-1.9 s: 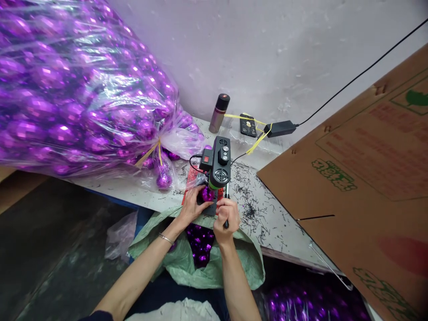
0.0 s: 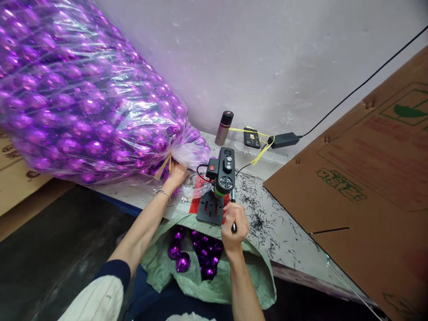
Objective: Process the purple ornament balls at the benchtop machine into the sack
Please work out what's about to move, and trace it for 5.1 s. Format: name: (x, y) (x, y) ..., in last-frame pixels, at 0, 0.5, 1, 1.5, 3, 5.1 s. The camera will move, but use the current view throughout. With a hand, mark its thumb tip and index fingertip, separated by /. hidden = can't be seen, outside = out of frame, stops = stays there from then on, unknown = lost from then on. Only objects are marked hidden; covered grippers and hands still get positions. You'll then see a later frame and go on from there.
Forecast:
purple ornament ball: hidden (187, 170) (193, 208) (204, 200) (214, 203) hidden
left hand: (189, 171)/(188, 167) (190, 176)/(188, 164) (188, 193)/(198, 202) (209, 202)/(203, 192) (218, 209)/(213, 195) unknown
right hand: (231, 211)/(223, 220) (231, 210)/(222, 219) (232, 209)/(224, 219) (235, 204)/(227, 215) (228, 219)/(221, 222) (232, 210)/(224, 220)

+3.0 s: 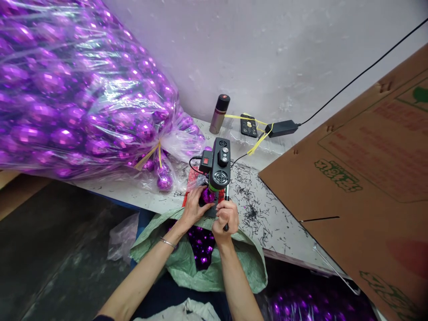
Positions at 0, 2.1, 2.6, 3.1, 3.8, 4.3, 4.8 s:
purple ornament ball: hidden hidden (185, 172) (186, 193) (204, 193) (209, 195) (210, 196)
black drill press lever: (226, 221) (230, 220) (231, 220) (231, 220) (235, 219) (227, 221) (226, 222)
right hand: (223, 214)/(215, 216) (227, 205)/(218, 216) (227, 204)/(219, 215) (228, 203)/(219, 215) (230, 202)/(222, 212) (226, 209)/(217, 215) (225, 214)/(215, 216)

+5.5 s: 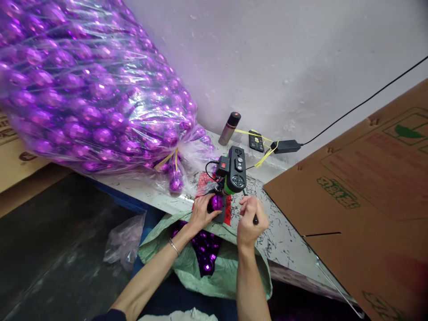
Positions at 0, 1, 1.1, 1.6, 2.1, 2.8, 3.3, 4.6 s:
purple ornament ball: hidden hidden (207, 172) (196, 194) (211, 198) (216, 202) stops
black drill press lever: (254, 217) (243, 222) (244, 223) (246, 222) (246, 222) (247, 222) (243, 223) (233, 226)
left hand: (219, 211)/(215, 196) (216, 175)/(216, 174) (210, 176)/(206, 175) (192, 187)/(193, 185) (214, 203)/(208, 191) (217, 208)/(214, 194) (220, 208)/(216, 193) (220, 208)/(216, 193)
right hand: (249, 203)/(238, 215) (241, 209)/(232, 218) (242, 208)/(233, 218) (243, 207)/(234, 217) (242, 208)/(234, 216) (243, 207)/(234, 214) (239, 211)/(231, 218) (234, 218)/(225, 222)

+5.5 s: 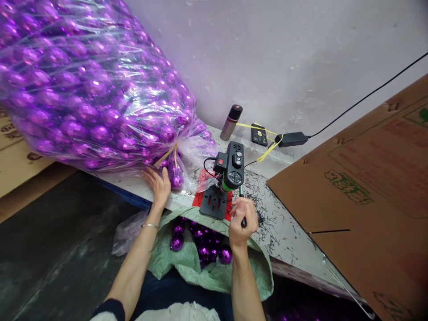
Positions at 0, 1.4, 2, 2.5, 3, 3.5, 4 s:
purple ornament ball: hidden (194, 167) (206, 193) (216, 197) stops
black drill press lever: (243, 219) (240, 220) (248, 215) (245, 218) (237, 220) (236, 221) (231, 222)
left hand: (164, 170)/(147, 169) (196, 172)/(193, 167) (208, 193)/(204, 189) (220, 202)/(215, 189) stops
right hand: (241, 205)/(232, 216) (239, 206)/(229, 215) (244, 200)/(235, 210) (241, 202)/(232, 210) (236, 209)/(228, 215) (236, 213)/(226, 216) (233, 214)/(224, 217)

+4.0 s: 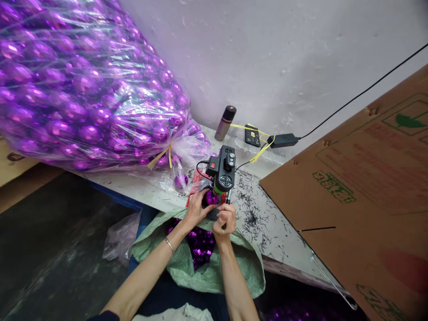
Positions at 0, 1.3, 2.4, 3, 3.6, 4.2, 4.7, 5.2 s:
purple ornament ball: (181, 181) (181, 175) (206, 194) (212, 198) (213, 198) (212, 198) (212, 198) hidden
black drill press lever: (225, 222) (233, 221) (243, 214) (240, 216) (231, 220) (229, 220) (243, 213) (240, 209)
left hand: (215, 204)/(209, 190) (189, 180)/(183, 166) (209, 199)/(204, 187) (214, 206)/(211, 190) (213, 204)/(212, 190) (214, 205)/(211, 190) (215, 206)/(211, 189) (202, 259)/(200, 233)
right hand: (226, 214)/(218, 218) (230, 208)/(222, 216) (237, 199)/(228, 209) (235, 203)/(227, 212) (229, 213)/(220, 216) (229, 214)/(220, 217) (239, 199)/(230, 211) (228, 210)/(244, 200)

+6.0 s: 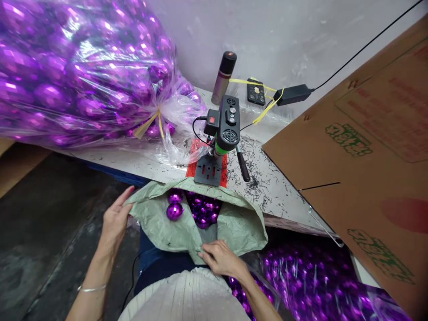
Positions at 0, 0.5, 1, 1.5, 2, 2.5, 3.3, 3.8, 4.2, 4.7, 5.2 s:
purple ornament ball: hidden hidden hidden hidden hidden hidden hidden hidden (178, 150) (178, 149) (193, 184)
green woven sack: (199, 222) (202, 221) (192, 210) stops
large clear plastic bag of purple balls: (83, 73) (83, 73) (83, 73) outside outside outside (15, 16) (9, 1) (19, 7) (36, 17) (36, 17)
left hand: (141, 200)/(138, 189) (141, 178)/(137, 169) (77, 129)/(47, 129) (156, 96)/(148, 70) (146, 92)/(141, 77) (134, 86)/(139, 73) (132, 84)/(124, 62) (152, 102)/(163, 94) (168, 149)/(178, 138) (182, 141)/(179, 127) (192, 190)/(195, 174)
right hand: (199, 252)/(208, 262) (203, 261)/(201, 260) (162, 179)/(158, 166) (167, 121)/(171, 115) (169, 111)/(164, 107) (167, 115)/(165, 110) (162, 112)/(161, 103) (140, 141)/(133, 124) (175, 169)/(172, 155) (176, 185)/(169, 173) (200, 192)/(200, 182)

